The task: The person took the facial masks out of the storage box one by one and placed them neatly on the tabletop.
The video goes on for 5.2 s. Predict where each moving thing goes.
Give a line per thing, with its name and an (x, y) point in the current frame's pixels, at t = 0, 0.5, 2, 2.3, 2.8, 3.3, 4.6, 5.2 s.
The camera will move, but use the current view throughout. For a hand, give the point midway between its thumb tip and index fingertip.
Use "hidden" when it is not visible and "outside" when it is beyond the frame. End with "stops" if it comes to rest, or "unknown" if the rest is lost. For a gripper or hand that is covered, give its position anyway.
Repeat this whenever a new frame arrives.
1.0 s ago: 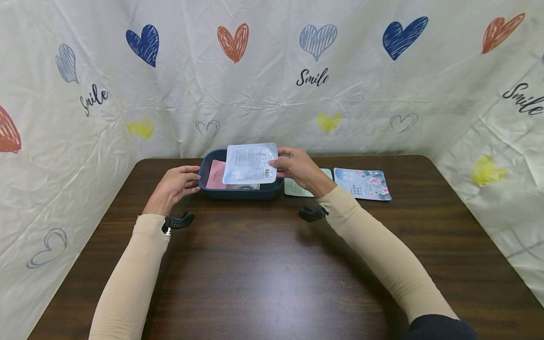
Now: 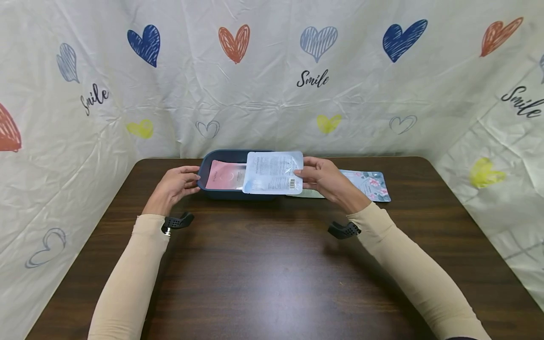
pale blue mask packet with printed text: (273, 173) (285, 181) (308, 207) (309, 210) (308, 214) (307, 214) (303, 216) (303, 216)
right hand: (301, 167) (315, 174) (339, 200) (339, 203) (341, 206) (341, 208) (333, 190) (312, 174)

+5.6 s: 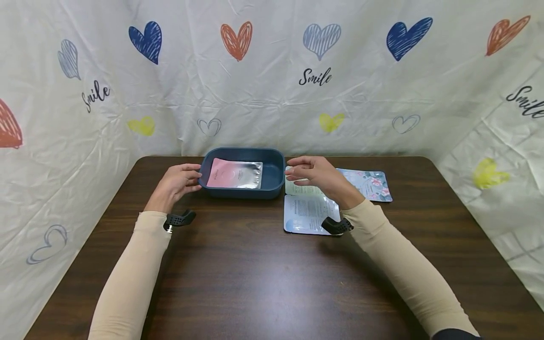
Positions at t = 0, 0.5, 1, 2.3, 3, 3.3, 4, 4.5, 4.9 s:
pink and silver mask packet: (235, 174) (235, 174) (235, 174) (235, 174) (234, 173) (233, 172) (233, 167) (240, 164) (253, 164)
right hand: (297, 168) (283, 160) (272, 159) (257, 164) (262, 160) (254, 165) (258, 160) (269, 156) (283, 157)

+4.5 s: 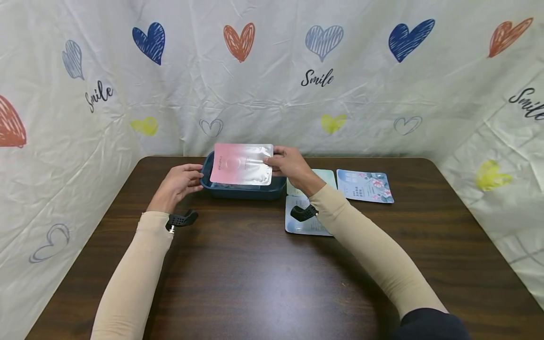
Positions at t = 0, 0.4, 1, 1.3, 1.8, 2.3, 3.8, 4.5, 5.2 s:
pink and silver mask packet: (242, 164) (255, 165) (274, 175) (288, 178) (310, 184) (328, 193) (374, 217) stops
right hand: (271, 156) (285, 158) (305, 168) (319, 173) (342, 178) (361, 186) (409, 211) (414, 209) (387, 190)

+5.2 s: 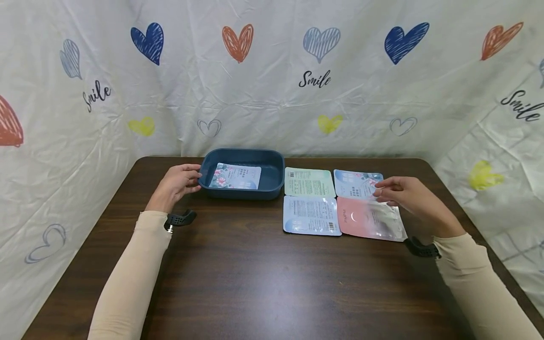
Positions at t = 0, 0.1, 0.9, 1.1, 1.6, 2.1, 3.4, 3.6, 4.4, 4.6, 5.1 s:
right hand: (384, 190) (373, 184) (312, 164) (299, 161) (274, 156) (265, 155) (258, 162) (258, 161) (251, 171) (252, 168) (257, 164)

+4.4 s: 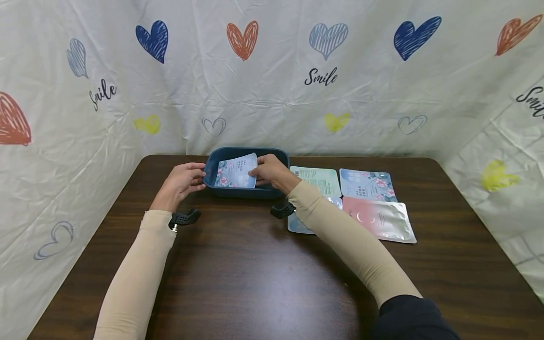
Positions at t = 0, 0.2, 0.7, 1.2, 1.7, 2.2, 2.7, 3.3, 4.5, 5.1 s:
blue floral mask packet: (237, 172) (237, 170) (240, 168) (250, 167) (261, 168) (275, 172) (290, 181) (303, 192) (315, 220) (317, 243)
right hand: (256, 170) (257, 167) (262, 163) (273, 162) (287, 162) (301, 166) (318, 176) (333, 185) (343, 211) (343, 234)

